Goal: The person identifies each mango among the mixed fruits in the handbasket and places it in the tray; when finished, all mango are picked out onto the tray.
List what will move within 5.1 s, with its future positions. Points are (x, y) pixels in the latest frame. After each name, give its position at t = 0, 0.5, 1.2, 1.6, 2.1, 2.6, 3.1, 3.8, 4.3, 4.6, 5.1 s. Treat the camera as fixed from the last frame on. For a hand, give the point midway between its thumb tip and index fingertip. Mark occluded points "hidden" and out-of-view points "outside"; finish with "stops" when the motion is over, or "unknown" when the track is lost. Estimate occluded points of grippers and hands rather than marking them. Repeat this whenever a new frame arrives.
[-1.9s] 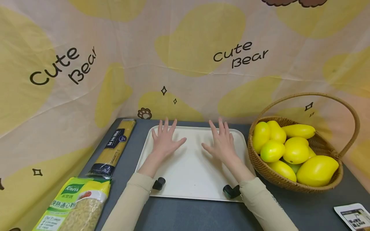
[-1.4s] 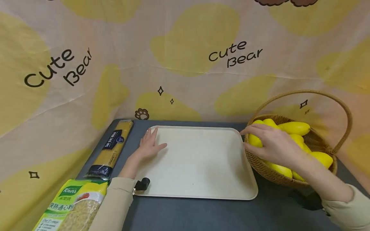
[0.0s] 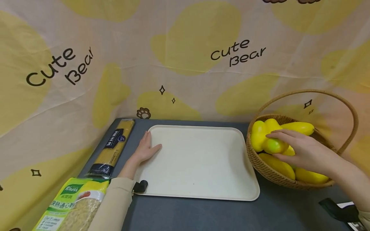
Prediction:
yellow mango with greenish tip: (275, 145) (266, 132) (200, 139) (188, 139) (174, 138) (165, 140) (170, 141) (161, 138) stops
right hand: (271, 149) (268, 131) (208, 130) (193, 131) (179, 128) (169, 128) (166, 131) (160, 129) stops

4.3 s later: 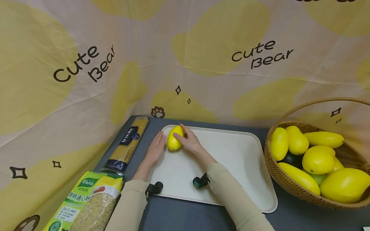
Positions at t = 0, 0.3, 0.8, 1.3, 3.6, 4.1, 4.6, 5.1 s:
yellow mango: (324, 139) (324, 139) (324, 139) (324, 139) hidden (334, 132) (290, 142) (227, 147)
right hand: (175, 129) (175, 129) (176, 129) (193, 127) unknown

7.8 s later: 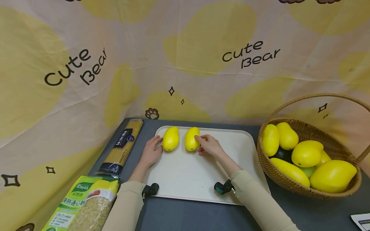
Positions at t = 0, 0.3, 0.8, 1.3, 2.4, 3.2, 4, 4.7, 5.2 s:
yellow mango: (308, 153) (308, 153) (308, 153) (308, 153) (307, 154) (306, 154) (285, 149) (234, 147) (220, 144)
right hand: (196, 138) (196, 138) (199, 138) (209, 142) (300, 144) (302, 149) (282, 145) (231, 145) (218, 141)

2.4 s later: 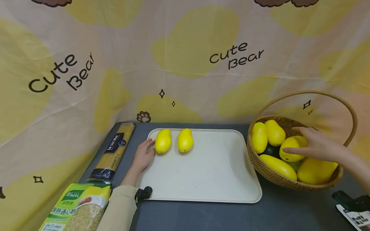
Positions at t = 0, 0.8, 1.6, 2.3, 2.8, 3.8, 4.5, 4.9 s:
yellow mango: (293, 149) (292, 149) (272, 145) (224, 146) (211, 144) (207, 142) stops
right hand: (286, 140) (289, 145) (268, 141) (221, 144) (209, 141) (203, 140) stops

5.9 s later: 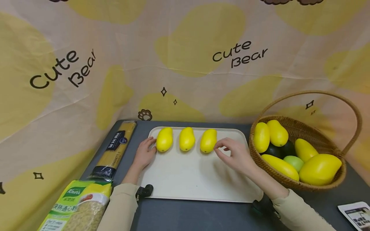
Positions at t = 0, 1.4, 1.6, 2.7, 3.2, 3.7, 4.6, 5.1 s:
plump yellow mango: (320, 169) (318, 169) (315, 167) (295, 145) (250, 148) (230, 155) (230, 142) (230, 141)
right hand: (213, 150) (318, 162) (312, 158) (295, 142) (251, 142) (228, 154) (231, 141) (232, 140)

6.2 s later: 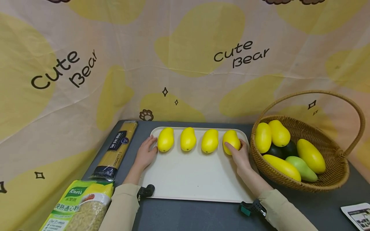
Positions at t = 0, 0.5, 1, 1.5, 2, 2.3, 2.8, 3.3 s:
yellow mango: (279, 133) (279, 133) (279, 133) (279, 133) (280, 133) (278, 133) (282, 134) (289, 134)
right hand: (233, 142) (235, 144) (228, 159) (264, 138) (277, 133) (273, 134) (276, 133) (293, 130)

